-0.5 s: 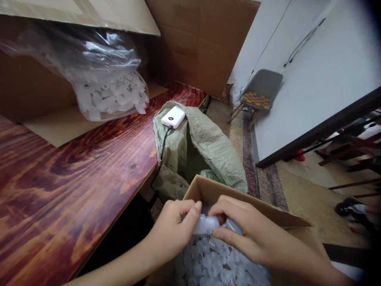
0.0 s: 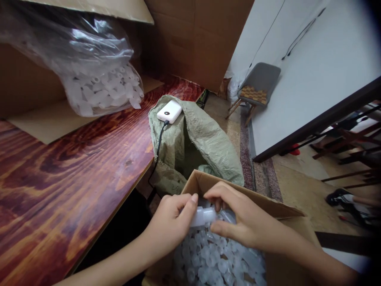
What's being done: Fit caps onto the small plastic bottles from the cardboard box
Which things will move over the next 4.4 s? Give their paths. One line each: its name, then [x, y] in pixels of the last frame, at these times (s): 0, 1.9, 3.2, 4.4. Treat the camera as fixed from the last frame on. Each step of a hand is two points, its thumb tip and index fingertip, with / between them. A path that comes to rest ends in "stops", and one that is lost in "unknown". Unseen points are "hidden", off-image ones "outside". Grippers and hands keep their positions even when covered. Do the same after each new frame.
left hand: [199, 196]/[190, 222] [214, 233]/[210, 225] [228, 240]/[232, 218] [248, 280]/[244, 270]
right hand: [208, 224]/[207, 213] [215, 179]/[212, 178] [210, 176]/[209, 179] [202, 230]/[203, 231]

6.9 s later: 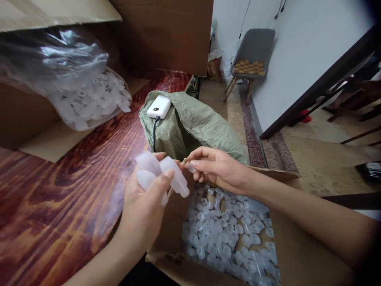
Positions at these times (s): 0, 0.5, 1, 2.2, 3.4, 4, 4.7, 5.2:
small translucent plastic bottle: [174, 176] [161, 165] [161, 174] [170, 184] [195, 173] hidden hidden hidden
small translucent plastic bottle: [148, 164] [127, 161] [126, 173] [139, 173] hidden [153, 184] [154, 196] [153, 200]
small translucent plastic bottle: [148, 181] [123, 171] [125, 185] [140, 183] hidden [123, 183] [128, 191] [126, 192]
clear plastic cap: [191, 166] [180, 180] [185, 180] [186, 192] [211, 171] hidden hidden hidden
clear plastic cap: hidden hidden hidden hidden hidden [193, 185] [178, 198] [171, 206]
left hand: [172, 167]/[163, 156] [155, 154]/[155, 150] [153, 167]/[151, 163] [161, 172]/[155, 168] [169, 239]/[128, 215] [152, 165]/[144, 163] [150, 171]/[150, 184] [146, 169]/[154, 180]
right hand: [190, 165]/[189, 161] [179, 188]/[177, 180] [186, 192]/[181, 186] [194, 211]/[186, 179] [204, 161]/[210, 184] [191, 188]/[178, 177] [180, 208]/[175, 202] [174, 221]/[173, 195]

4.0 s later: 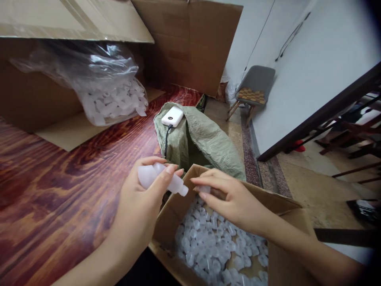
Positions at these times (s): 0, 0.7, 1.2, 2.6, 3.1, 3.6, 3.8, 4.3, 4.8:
small translucent plastic bottle: [173, 182] [175, 192] [173, 195] [178, 205] [195, 156] hidden hidden hidden hidden
small translucent plastic bottle: [148, 176] [152, 184] [150, 185] [148, 188] [132, 173] [176, 193] [175, 200] [184, 192] [183, 195]
clear plastic cap: [204, 190] [193, 198] [189, 203] [194, 214] hidden hidden hidden hidden hidden
clear plastic cap: hidden hidden hidden hidden hidden hidden hidden [209, 193] [207, 183]
open cardboard box of caps: [226, 234] [226, 234] [226, 234] [226, 234] [226, 234] [239, 228] [242, 232] [229, 230] [229, 230]
left hand: [176, 164]/[165, 162] [174, 170]/[171, 182] [171, 167]/[174, 178] [179, 177]/[173, 185] [155, 153]/[150, 165] [195, 183]/[187, 202] [188, 176]/[186, 194] [192, 181]/[185, 185] [188, 186]/[181, 189]
right hand: [201, 193]/[191, 180] [193, 208]/[192, 201] [193, 216]/[189, 194] [185, 203]/[195, 229] [200, 174]/[197, 176] [219, 214]/[216, 211] [220, 218]/[213, 215] [208, 194]/[200, 192] [205, 182]/[207, 178]

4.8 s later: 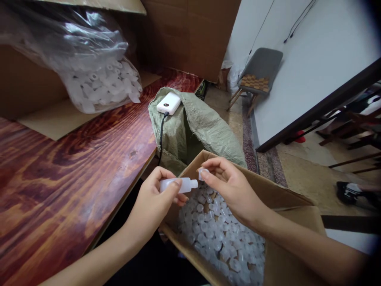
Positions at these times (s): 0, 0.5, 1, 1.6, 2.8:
small translucent plastic bottle: [177, 186] [176, 187] [177, 192] [175, 192] [187, 141]
clear plastic cap: [203, 174] [194, 189] [191, 194] [188, 194] hidden
left hand: [183, 177]/[176, 180] [177, 174]/[172, 181] [177, 173]/[174, 189] [173, 174]/[168, 190] [162, 166]/[169, 184]
right hand: [201, 172]/[203, 168] [192, 194]/[189, 187] [188, 196]/[189, 199] [197, 224]/[184, 188] [204, 155]/[209, 141]

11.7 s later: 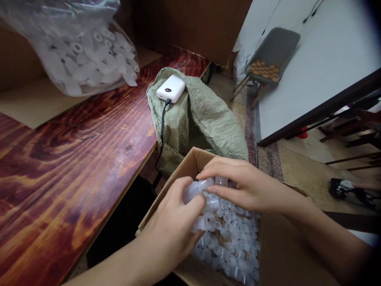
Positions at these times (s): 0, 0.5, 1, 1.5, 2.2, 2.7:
clear plastic cap: [221, 181] [226, 178] [230, 174] [229, 177] [228, 182] [221, 158]
left hand: [192, 221]/[205, 204] [187, 220]/[201, 211] [186, 222]/[202, 211] [188, 222]/[200, 210] [187, 222]/[204, 205] [191, 212]/[199, 200]
right hand: [209, 191]/[198, 182] [200, 180]/[213, 193] [207, 191]/[205, 181] [206, 182]/[214, 190] [208, 185]/[219, 188] [211, 159]/[209, 158]

